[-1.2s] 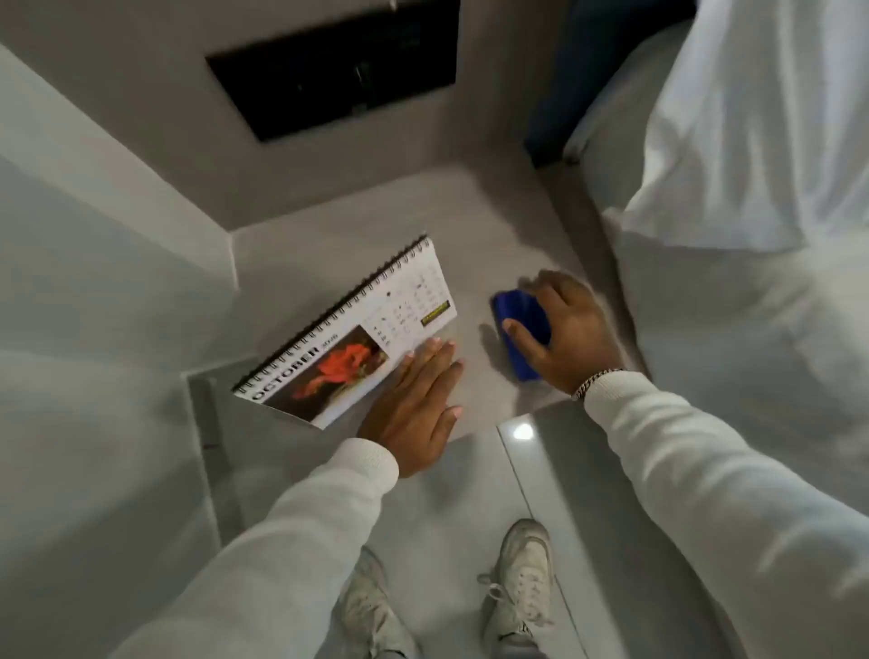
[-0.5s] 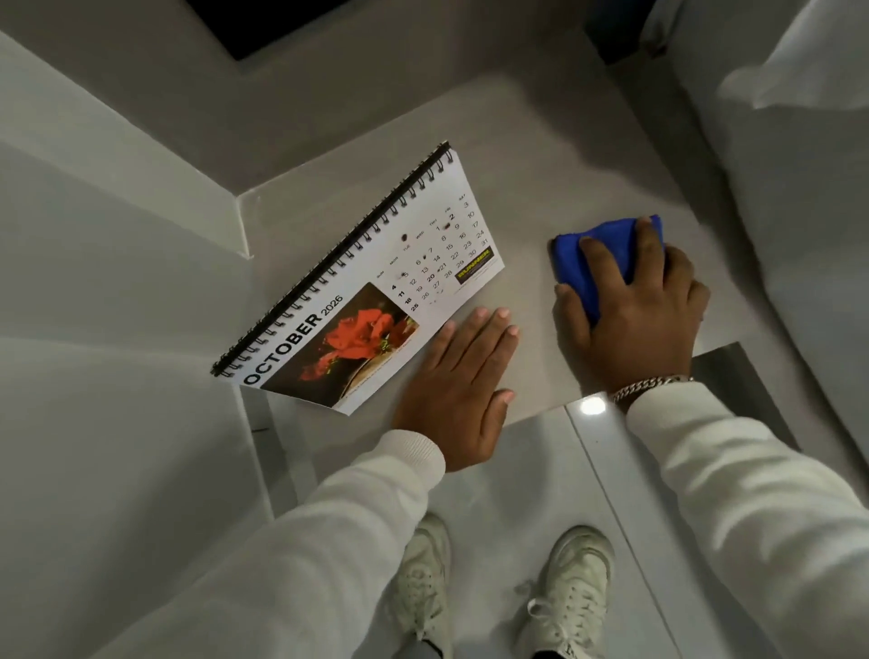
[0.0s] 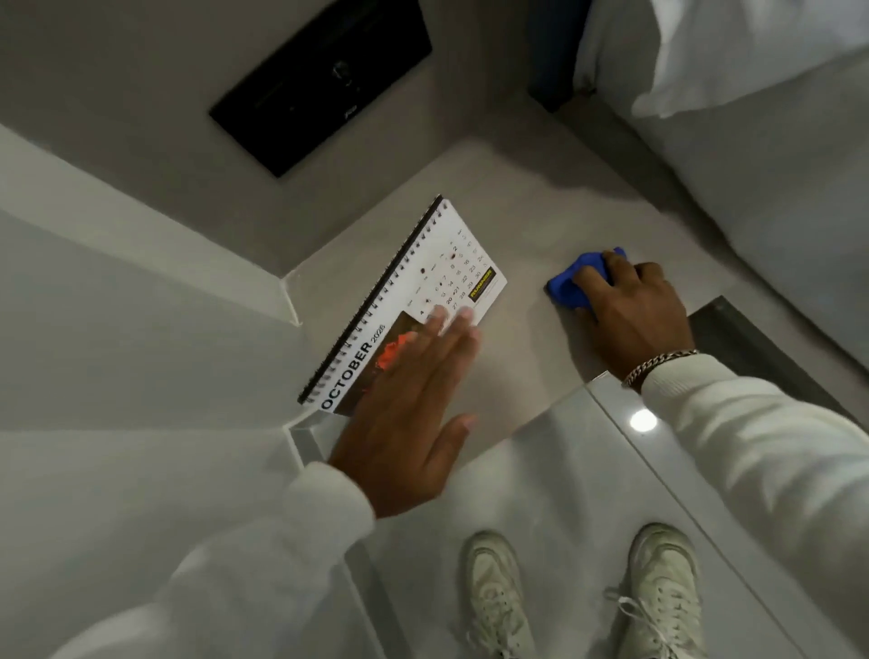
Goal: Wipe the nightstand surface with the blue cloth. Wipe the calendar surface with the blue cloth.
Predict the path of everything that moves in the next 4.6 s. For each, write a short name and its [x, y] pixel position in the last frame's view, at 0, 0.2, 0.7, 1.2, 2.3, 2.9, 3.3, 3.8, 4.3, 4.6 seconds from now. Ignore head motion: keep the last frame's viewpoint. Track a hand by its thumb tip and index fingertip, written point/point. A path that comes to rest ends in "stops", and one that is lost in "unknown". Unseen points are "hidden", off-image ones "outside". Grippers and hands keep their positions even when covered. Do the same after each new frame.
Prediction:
blue cloth: [587, 281] [581, 296] [488, 346] [460, 324] [447, 329] [444, 333] [450, 325] [472, 287] [472, 274] [449, 317]
spiral-bound desk calendar: [410, 307] [410, 307] [428, 318] [423, 312] stops
left hand: [470, 409]/[467, 327] [399, 351]/[390, 260] [418, 357]/[410, 261] [414, 355]/[407, 260] [413, 368]/[406, 262] [414, 362]/[409, 262] [416, 364]/[411, 263] [416, 368]/[414, 261] [410, 366]/[412, 266] [408, 358]/[409, 262]
right hand: [594, 309]/[586, 275] [590, 321]/[583, 287] [475, 356]/[495, 314] [438, 335]/[466, 305] [420, 350]/[446, 313] [410, 356]/[435, 317] [416, 349]/[442, 310] [445, 299]/[477, 271] [447, 282]/[479, 255] [420, 338]/[452, 303]

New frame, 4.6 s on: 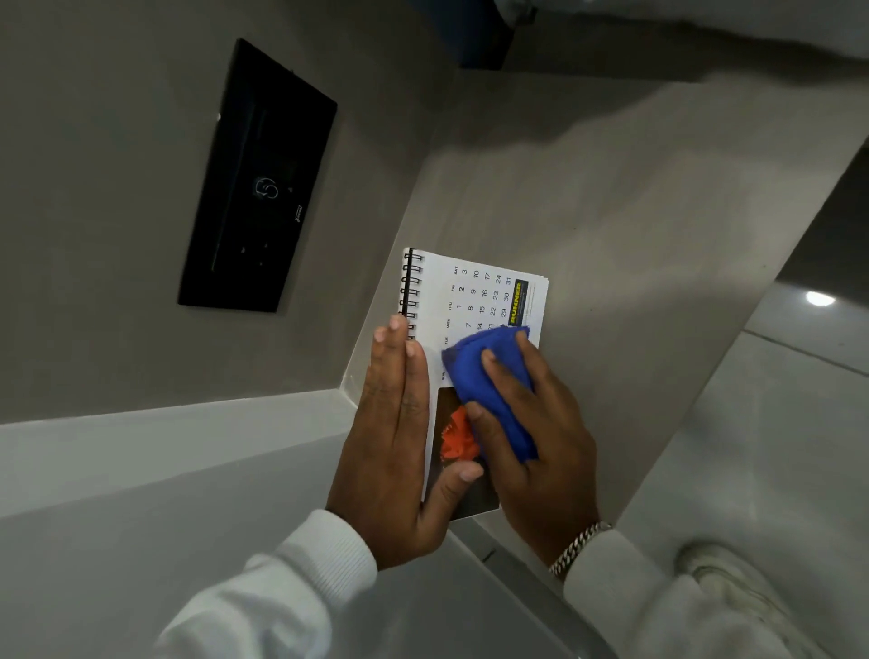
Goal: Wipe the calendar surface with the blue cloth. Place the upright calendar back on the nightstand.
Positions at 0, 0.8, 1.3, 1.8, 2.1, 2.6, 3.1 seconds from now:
blue cloth: [492, 383] [506, 355] [581, 284] [623, 252] [611, 264] stops
spiral-bound desk calendar: [464, 380] [460, 383] [457, 379] [432, 407] [425, 433] [395, 419] [312, 334]
left hand: [473, 450]/[416, 340] [470, 440]/[419, 339] [482, 436]/[419, 337] [475, 444]/[414, 336] [339, 483]/[303, 449] [324, 513]/[356, 483] [224, 396]/[265, 380]
right hand: [479, 408]/[496, 347] [498, 364]/[523, 312] [593, 299]/[571, 251] [603, 323]/[589, 228] [523, 331]/[472, 250] [475, 246]/[424, 221] [380, 196]/[360, 178]

